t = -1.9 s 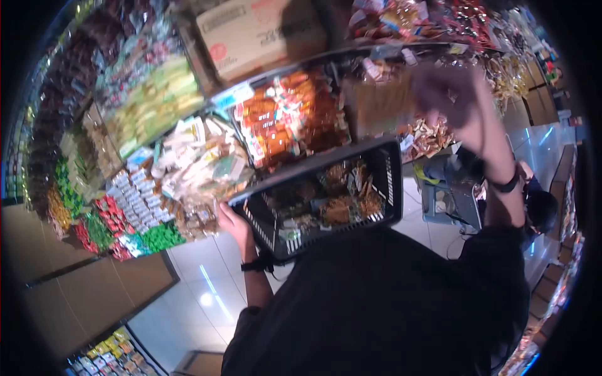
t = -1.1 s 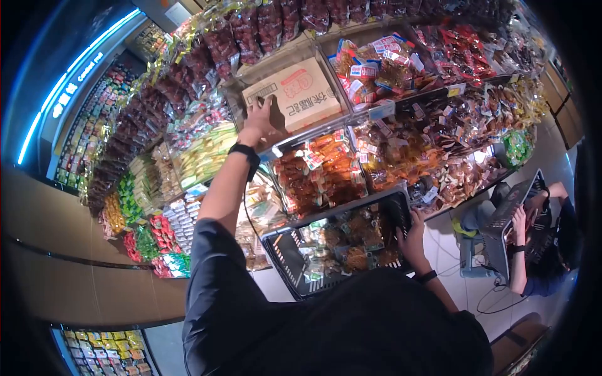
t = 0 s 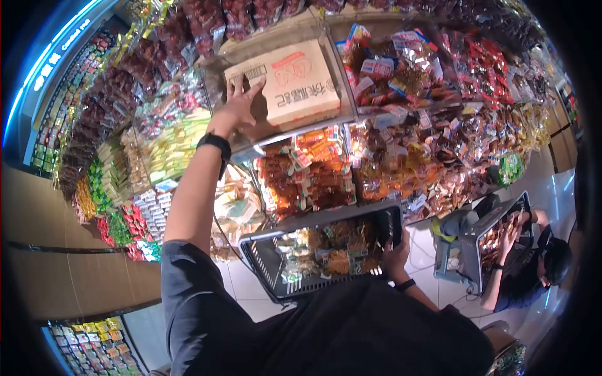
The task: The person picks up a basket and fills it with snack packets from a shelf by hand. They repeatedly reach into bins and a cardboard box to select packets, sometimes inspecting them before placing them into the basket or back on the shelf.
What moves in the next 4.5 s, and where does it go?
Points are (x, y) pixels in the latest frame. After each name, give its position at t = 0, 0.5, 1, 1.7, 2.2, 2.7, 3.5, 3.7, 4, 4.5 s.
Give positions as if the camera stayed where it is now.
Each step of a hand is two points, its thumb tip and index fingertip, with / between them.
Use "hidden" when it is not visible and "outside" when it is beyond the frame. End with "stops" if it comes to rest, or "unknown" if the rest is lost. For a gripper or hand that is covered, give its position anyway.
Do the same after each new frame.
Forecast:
black plastic shopping basket: (325, 252) (325, 250) (321, 255) (313, 280) stops
clear packet of orange snack strips: hidden hidden hidden (336, 259) (306, 275) (291, 287) (262, 306) (264, 307) stops
left hand: (249, 126)/(266, 80) (258, 209)/(270, 207) (265, 273)/(250, 263) (309, 290)/(312, 279) (283, 285)/(291, 281) (262, 291)/(270, 289) (244, 292)/(266, 285) (243, 300)/(271, 284) (239, 322)/(270, 291) (254, 301)/(271, 294)
right hand: (392, 239)/(403, 227) (391, 237)/(405, 225) (383, 245)/(391, 233) (335, 269)/(336, 251) (332, 282)/(347, 277) (317, 300)/(314, 285) (296, 327)/(278, 329) (293, 322)/(278, 331) (293, 323)/(281, 333) (294, 323)/(282, 334)

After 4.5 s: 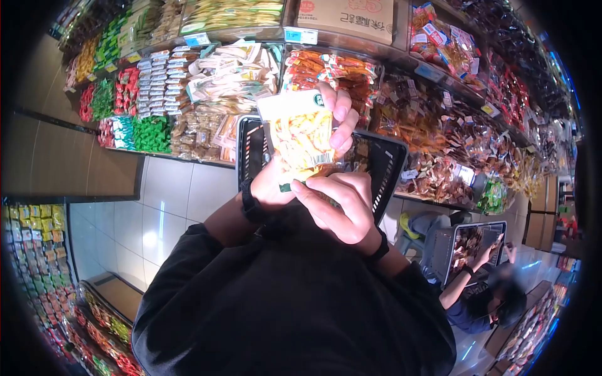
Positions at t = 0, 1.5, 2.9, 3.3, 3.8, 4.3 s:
clear packet of orange snack strips: (300, 138) (306, 139) (307, 131) (328, 110) (303, 100) (250, 99)
left hand: (303, 105)/(324, 107) (307, 104)/(334, 103) (305, 101)/(325, 103) (307, 100)/(298, 95) (298, 112)/(275, 92) (245, 93)/(298, 99)
right hand: (308, 187)/(298, 187) (306, 198)/(307, 192) (315, 181)/(312, 176) (352, 139)/(368, 132) (320, 105)/(320, 110) (272, 138)/(253, 111)

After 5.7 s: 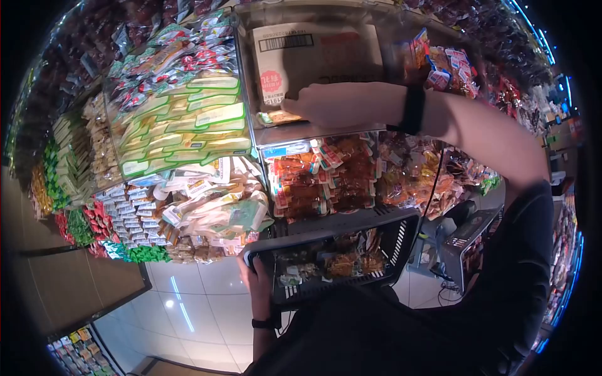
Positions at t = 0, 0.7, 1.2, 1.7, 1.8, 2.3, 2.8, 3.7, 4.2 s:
black plastic shopping basket: (331, 258) (332, 256) (334, 257) (340, 262) (347, 278) (347, 278) (347, 278) (347, 278) (342, 272)
clear packet of orange snack strips: hidden hidden (379, 244) (386, 252) (391, 260) (372, 321) (373, 323) (378, 344) (444, 174)
left hand: (256, 257)/(248, 248) (255, 255)/(246, 247) (254, 256)/(246, 247) (261, 262)/(241, 256) (281, 269)/(263, 257) (356, 315)/(355, 315) (351, 336)/(355, 325) (376, 341)/(364, 332) (275, 281)/(254, 270)
right hand: (303, 128)/(295, 111) (320, 122)/(324, 111) (389, 260)/(387, 254) (391, 256)/(393, 255) (395, 267)/(398, 266) (387, 325)/(379, 316) (403, 303)/(394, 296) (402, 334)/(403, 327) (457, 178)/(454, 169)

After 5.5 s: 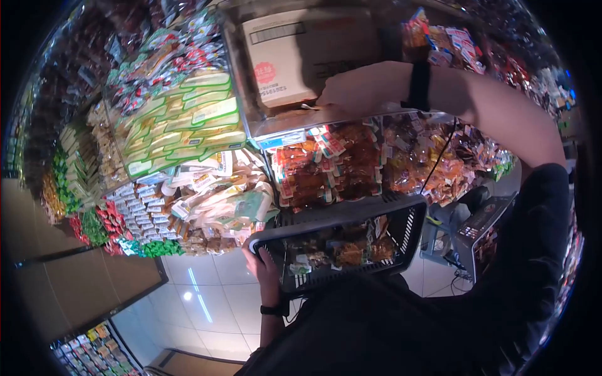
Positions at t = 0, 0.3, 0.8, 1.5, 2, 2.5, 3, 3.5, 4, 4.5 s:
black plastic shopping basket: (339, 246) (337, 241) (334, 235) (333, 234) (348, 254) stops
clear packet of orange snack strips: hidden hidden (381, 257) (375, 254) (400, 305) (382, 348) outside outside (353, 308) (319, 257)
left hand: (262, 248)/(252, 238) (262, 249)/(253, 239) (263, 246)/(247, 238) (273, 255)/(246, 247) (364, 309)/(367, 283) (366, 348)/(375, 343) outside outside (321, 308)/(330, 290) (291, 251)/(296, 244)
right hand: (338, 114)/(336, 111) (403, 123)/(380, 114) (394, 262)/(393, 256) (376, 252)/(385, 240) (414, 306)/(423, 287) (393, 344)/(408, 325) (366, 375)/outside outside/(368, 356) (385, 317)/(375, 284) (367, 241)/(349, 208)

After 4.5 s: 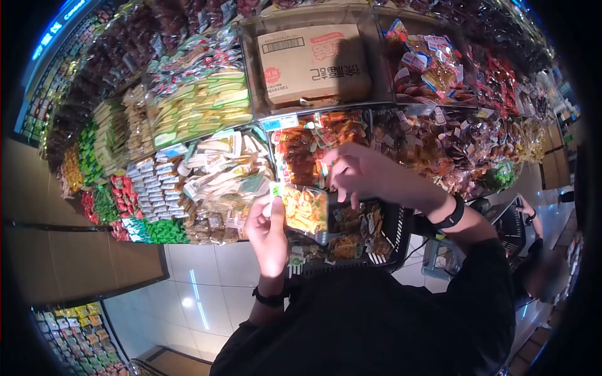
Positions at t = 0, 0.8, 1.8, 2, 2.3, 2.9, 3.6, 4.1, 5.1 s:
clear packet of orange snack strips: (301, 211) (298, 170) (341, 87) (342, 95) (345, 96) (344, 95) hidden hidden hidden
left hand: (276, 200)/(282, 197) (287, 170)/(285, 177) (243, 216)/(240, 211) (246, 217)/(248, 211) (247, 217)/(249, 210) (249, 218)/(248, 211) (262, 239)/(255, 231) (266, 238)/(258, 229) (265, 237)/(259, 228)
right hand: (334, 182)/(323, 162) (326, 180)/(304, 158) (356, 90)/(356, 87) (350, 99)/(352, 96) (352, 102)/(354, 99) (352, 91)/(346, 90) (400, 235)/(411, 220) (401, 233)/(411, 219) (379, 247)/(387, 229)

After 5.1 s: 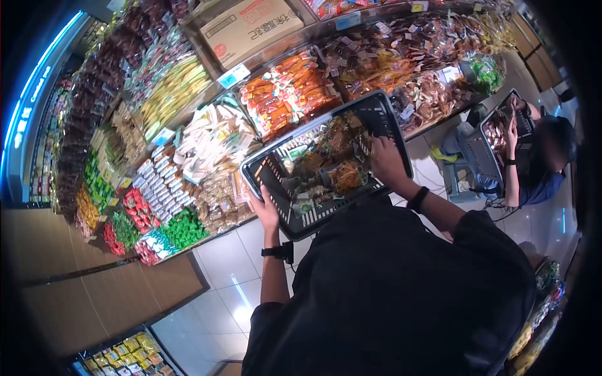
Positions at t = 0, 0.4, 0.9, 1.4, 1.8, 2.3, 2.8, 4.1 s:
clear packet of orange snack strips: hidden (363, 149) (348, 160) (297, 184) (264, 198) (242, 210) (250, 187) (229, 63)
clear packet of orange snack strips: hidden (361, 144) (342, 134) (212, 196) (247, 224) (249, 237) (245, 207) (247, 197)
left hand: (262, 187)/(256, 182) (266, 189)/(260, 184) (292, 183)/(272, 156) (190, 197)/(192, 175) (225, 206)/(227, 189) (226, 217)/(221, 204) (231, 193)/(224, 183) (237, 187)/(235, 185)
right hand: (374, 158)/(373, 137) (366, 151)/(371, 134) (351, 152)/(338, 137) (299, 190)/(291, 165) (259, 183)/(255, 177) (241, 201)/(226, 177) (264, 189)/(245, 178) (238, 60)/(237, 58)

